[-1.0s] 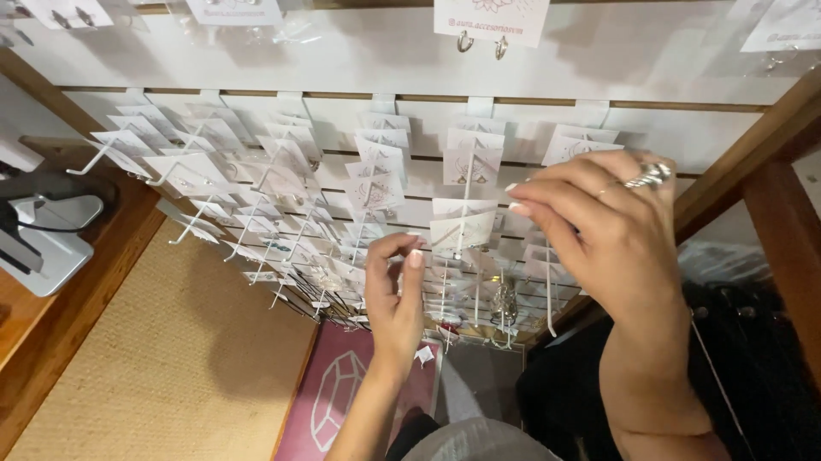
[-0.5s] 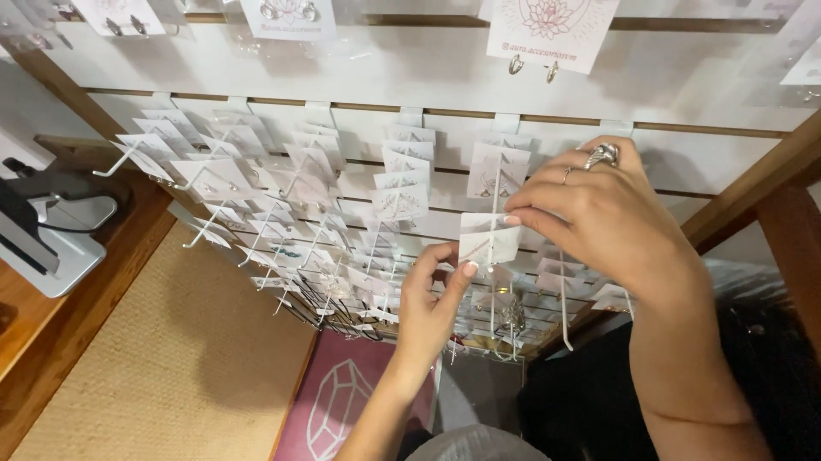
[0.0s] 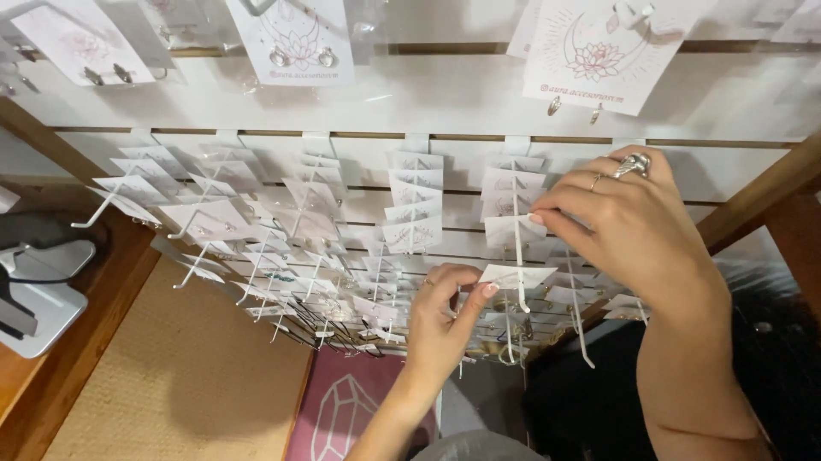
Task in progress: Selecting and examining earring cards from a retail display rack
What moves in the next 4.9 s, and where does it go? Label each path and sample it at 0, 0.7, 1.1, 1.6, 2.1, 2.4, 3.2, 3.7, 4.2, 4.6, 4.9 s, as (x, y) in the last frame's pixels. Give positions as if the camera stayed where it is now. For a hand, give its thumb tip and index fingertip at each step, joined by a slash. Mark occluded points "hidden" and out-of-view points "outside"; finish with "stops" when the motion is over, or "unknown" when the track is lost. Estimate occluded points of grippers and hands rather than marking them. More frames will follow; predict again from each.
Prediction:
white earring card: (517, 277) (510, 256) stops
bagged white card with hoop earrings: (308, 223) (308, 223) (308, 223) (308, 223) (308, 223) (308, 223) (317, 227) (312, 238) (312, 257) (297, 271) (278, 293)
left hand: (489, 289)/(484, 283) (485, 283)/(478, 268) (428, 314)/(430, 310) (393, 386)/(399, 387) (357, 371)/(363, 377) (311, 341)/(318, 338) (273, 249)/(274, 233) (265, 242)/(280, 234) (281, 262)/(290, 266) (272, 269)/(273, 279) (267, 293)/(274, 291)
right hand: (538, 219)/(540, 217) (570, 241)/(572, 226) (486, 348)/(472, 329) (433, 276)/(436, 256) (423, 262)/(415, 270) (433, 260)/(433, 262) (333, 252)/(340, 240) (332, 240)/(329, 242) (335, 259)/(329, 268) (323, 265)/(320, 282) (328, 268)/(326, 267)

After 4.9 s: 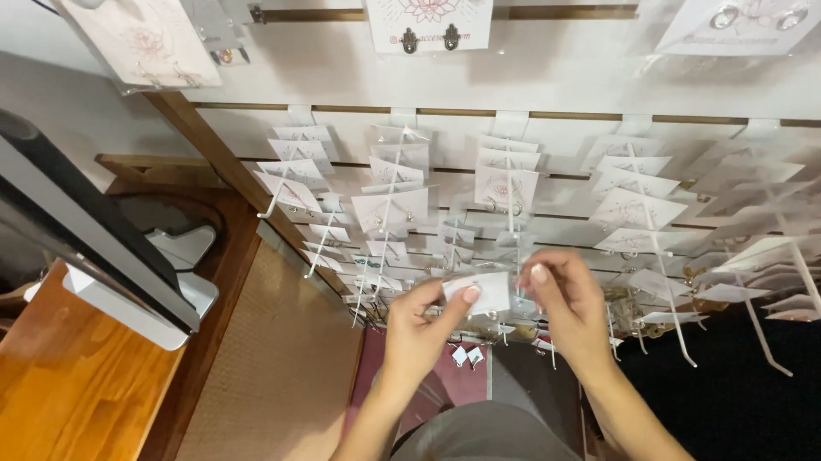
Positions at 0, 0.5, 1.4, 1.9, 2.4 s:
bagged white card with hoop earrings: (477, 293) (441, 323) (430, 268) (434, 268) (442, 264)
bagged lotus earring card: (505, 190) (500, 191) (514, 255) (510, 256) (515, 263)
left hand: (473, 294)/(473, 291) (436, 317)/(443, 311) (424, 265)/(432, 263) (427, 259)/(437, 258) (436, 254)/(446, 252)
right hand: (535, 267)/(527, 265) (523, 205)/(519, 207) (547, 247)/(542, 270) (544, 254)/(539, 275) (534, 252)/(525, 264)

